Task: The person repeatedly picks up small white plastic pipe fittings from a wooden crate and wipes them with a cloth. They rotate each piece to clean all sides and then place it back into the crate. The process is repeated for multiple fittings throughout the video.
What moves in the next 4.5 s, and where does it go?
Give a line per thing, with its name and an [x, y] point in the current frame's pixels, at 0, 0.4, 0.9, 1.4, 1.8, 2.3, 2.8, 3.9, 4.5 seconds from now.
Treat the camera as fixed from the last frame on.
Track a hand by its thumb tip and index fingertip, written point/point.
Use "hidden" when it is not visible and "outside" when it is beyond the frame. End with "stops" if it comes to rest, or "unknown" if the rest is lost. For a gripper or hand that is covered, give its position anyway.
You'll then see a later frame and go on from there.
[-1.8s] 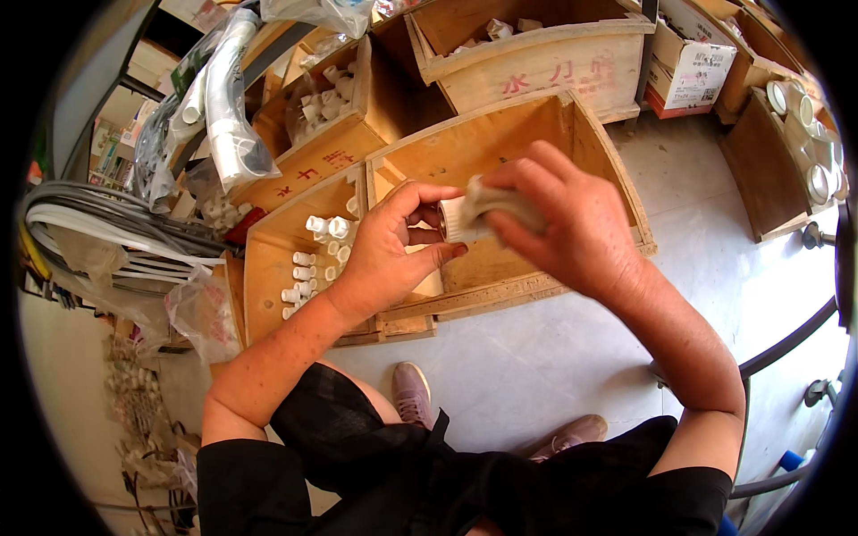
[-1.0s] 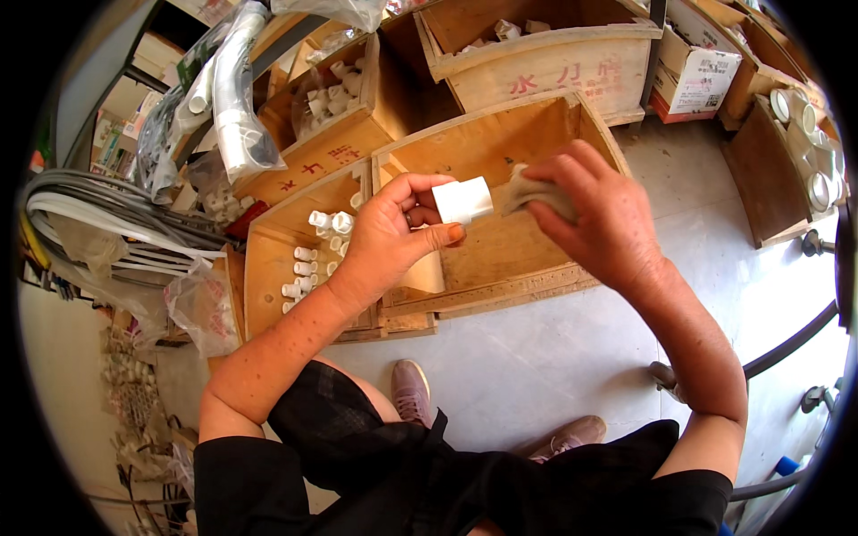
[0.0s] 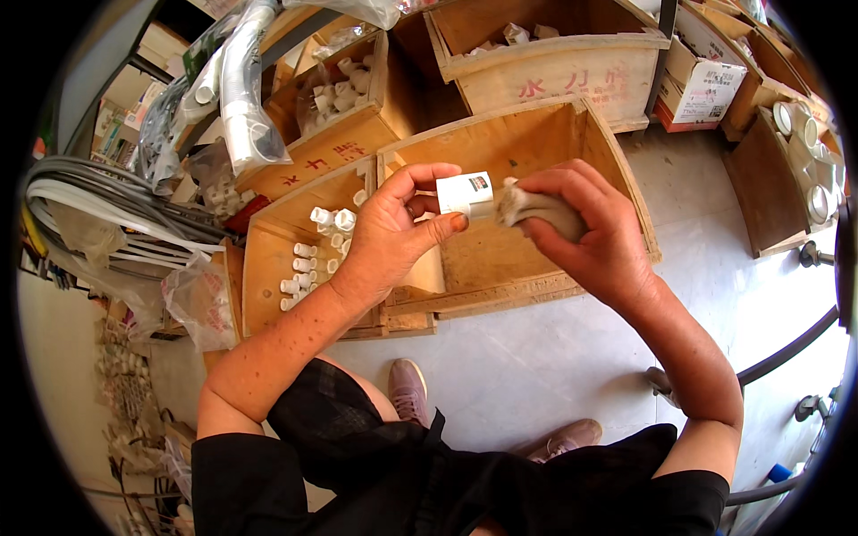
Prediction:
white plastic pipe fitting: [465, 194] [469, 211] [466, 217] [464, 217] [465, 206] stops
beige wiping cloth: [534, 209] [499, 230] [496, 233] [508, 230] [503, 231] [514, 224] [545, 216] [525, 227] [523, 225]
left hand: [465, 221]/[459, 174] [473, 246]/[472, 190] [473, 250]/[472, 194] [472, 249]/[471, 192] [464, 240]/[462, 184] [465, 239]/[469, 183] [463, 236]/[461, 180] [469, 236]/[471, 181] [470, 240]/[467, 184]
right hand: [531, 228]/[527, 190] [507, 238]/[507, 203] [508, 240]/[508, 202] [515, 241]/[517, 202] [516, 236]/[513, 200] [521, 234]/[515, 195] [532, 212]/[532, 180] [524, 247]/[502, 225] [521, 258]/[499, 228]

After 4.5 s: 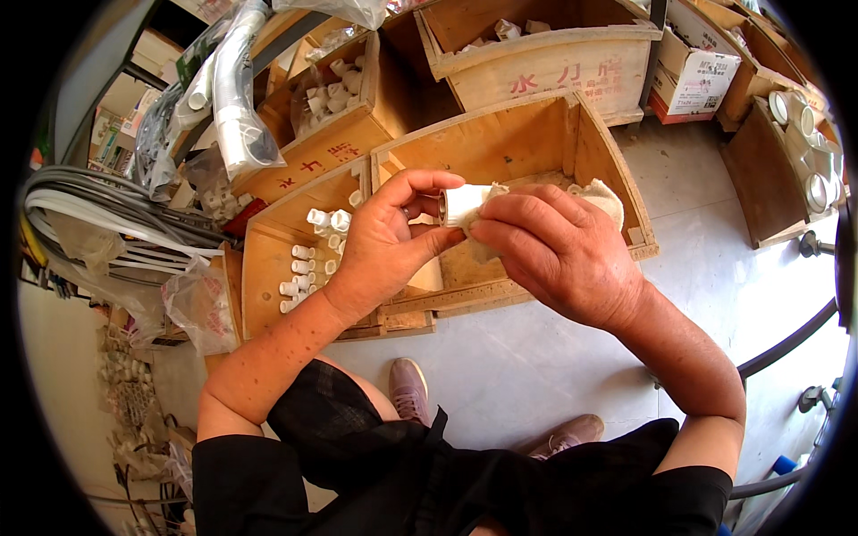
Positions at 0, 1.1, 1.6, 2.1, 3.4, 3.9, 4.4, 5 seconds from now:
beige wiping cloth: [516, 221] [491, 237] [499, 236] [540, 229] [502, 231] [501, 230] [514, 218] [540, 205]
left hand: [464, 238]/[459, 181] [463, 243]/[469, 189] [461, 241]/[465, 189] [459, 242]/[457, 186] [459, 246]/[467, 190] [459, 244]/[464, 187] [455, 243]/[457, 188] [448, 229]/[444, 168]
right hand: [516, 255]/[491, 225] [513, 246]/[498, 212] [517, 242]/[506, 211] [526, 224]/[521, 191] [519, 244]/[505, 204] [526, 238]/[510, 207] [533, 230]/[521, 199] [550, 224]/[537, 191]

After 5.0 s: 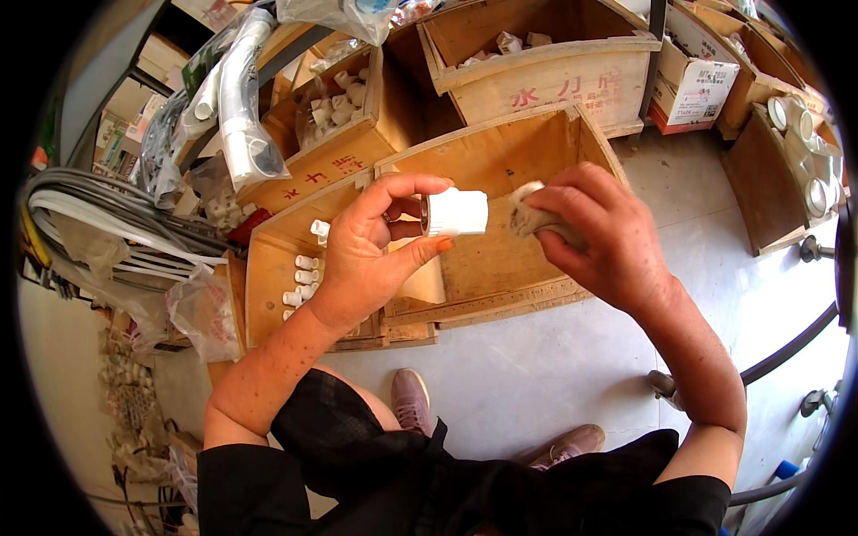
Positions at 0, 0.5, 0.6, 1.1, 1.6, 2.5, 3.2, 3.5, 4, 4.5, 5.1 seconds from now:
white plastic pipe fitting: [456, 213] [461, 217] [464, 217] [463, 229] [463, 229] [466, 230] [466, 226] [465, 228] [462, 220] [464, 228] [466, 226]
beige wiping cloth: [540, 218] [555, 208] [548, 210] [513, 238] [509, 238] [525, 235] [540, 223] [513, 236] [497, 241] [507, 236] [510, 234]
left hand: [450, 242]/[447, 182] [452, 245]/[448, 191] [456, 245]/[451, 195] [463, 258]/[465, 205] [462, 260]/[458, 198] [452, 262]/[456, 206] [455, 258]/[453, 205] [464, 262]/[464, 208] [458, 254]/[453, 196] [463, 263]/[464, 210] [461, 256]/[466, 204]
right hand: [550, 237]/[537, 205] [556, 220]/[550, 189] [546, 225]/[539, 188] [524, 249]/[513, 216] [531, 250]/[515, 218] [550, 247]/[530, 219] [551, 239]/[539, 202] [530, 253]/[513, 217] [526, 267]/[499, 238] [530, 252]/[513, 219] [535, 250]/[518, 219]

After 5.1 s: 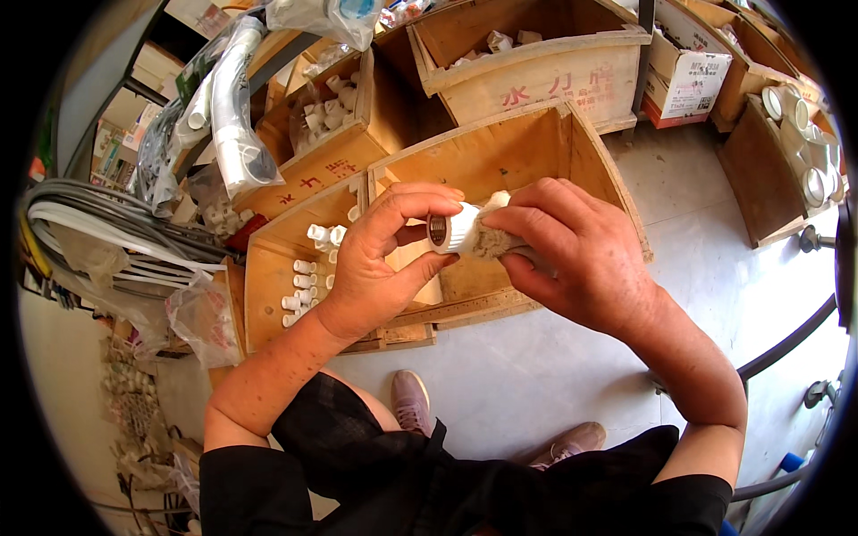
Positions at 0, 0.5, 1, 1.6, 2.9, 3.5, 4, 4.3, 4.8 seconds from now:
white plastic pipe fitting: [454, 228] [455, 223] [457, 226] [459, 225] [464, 235] [461, 244] [456, 238] [451, 232] [450, 232]
beige wiping cloth: [499, 234] [533, 217] [536, 212] [549, 204] [538, 207] [509, 239] [507, 241] [496, 249] [487, 250]
right hand: [524, 250]/[506, 219] [548, 237]/[535, 208] [545, 228]/[536, 195] [555, 217]/[547, 188] [536, 225]/[530, 187] [515, 250]/[497, 213] [511, 254]/[495, 214] [525, 258]/[499, 231] [512, 272]/[489, 237]

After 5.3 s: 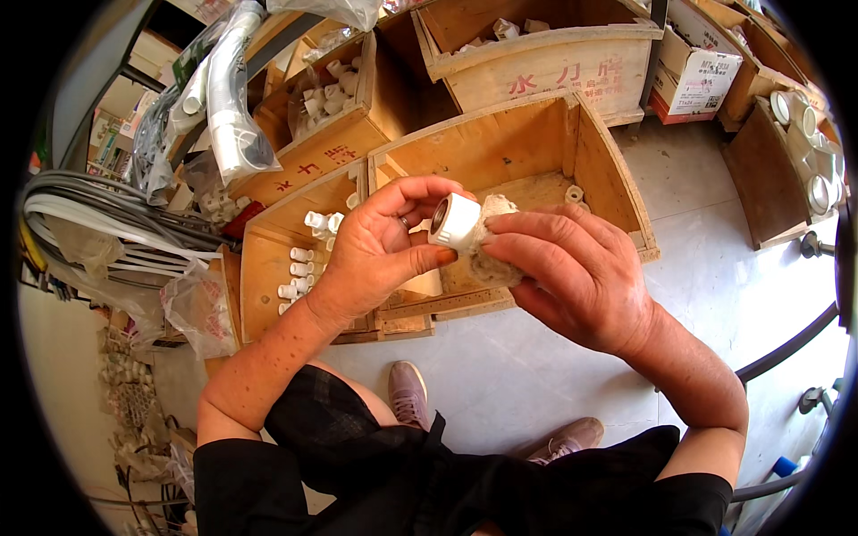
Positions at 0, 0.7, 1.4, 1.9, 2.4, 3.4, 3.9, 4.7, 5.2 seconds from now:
white plastic pipe fitting: [457, 222] [460, 230] [456, 223] [458, 223] [462, 232] [457, 217] [453, 203] [449, 202] [455, 210]
beige wiping cloth: [495, 248] [513, 239] [507, 236] [512, 234] [523, 240] [506, 228] [492, 244] [498, 242] [505, 227]
left hand: [455, 260]/[455, 186] [448, 261]/[453, 187] [448, 255]/[441, 179] [446, 256]/[446, 187] [455, 267]/[468, 201] [446, 234]/[447, 176] [453, 235]/[444, 169] [449, 235]/[433, 167] [456, 243]/[448, 174]
right hand: [522, 270]/[502, 241] [535, 254]/[518, 225] [530, 259]/[510, 227] [533, 251]/[517, 222] [520, 256]/[511, 226] [532, 261]/[512, 243] [506, 272]/[494, 236] [508, 274]/[499, 236] [509, 250]/[499, 218]

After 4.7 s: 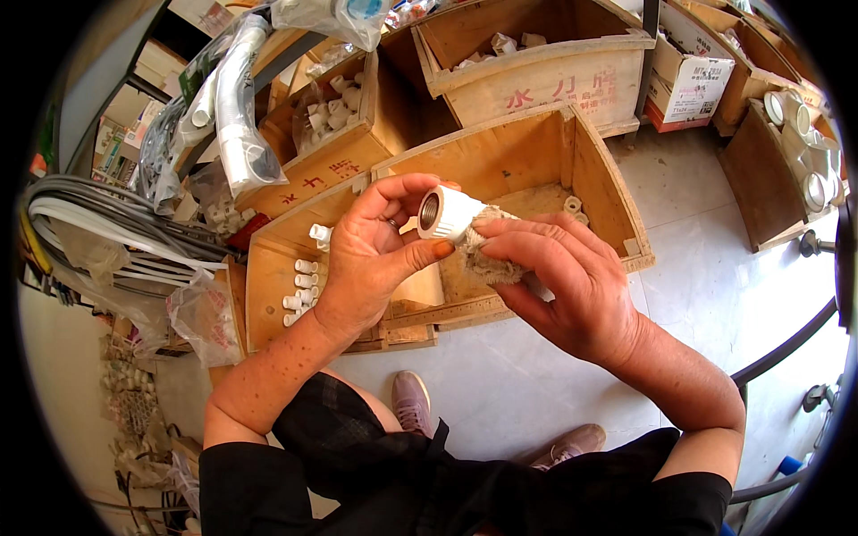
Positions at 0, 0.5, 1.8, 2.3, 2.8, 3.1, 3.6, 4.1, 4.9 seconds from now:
white plastic pipe fitting: [449, 214] [455, 222] [456, 208] [450, 228] [439, 209] [447, 213] [389, 192] [316, 244] [351, 272]
beige wiping cloth: [496, 252] [502, 237] [525, 291] [499, 230] [499, 236] [488, 236] [543, 225] [548, 259] [552, 261]
left hand: [449, 246]/[434, 181] [456, 253]/[449, 188] [429, 221]/[448, 188] [456, 243]/[476, 215] [430, 214]/[449, 207] [427, 209]/[451, 203] [371, 195]/[407, 186] [318, 250]/[323, 234] [364, 281]/[351, 259]
right hand: [506, 282]/[496, 246] [506, 259]/[496, 229] [511, 221]/[493, 226] [496, 247]/[492, 211] [503, 256]/[495, 221] [507, 272]/[489, 249] [545, 235]/[541, 214] [549, 262]/[542, 245] [559, 264]/[548, 248]

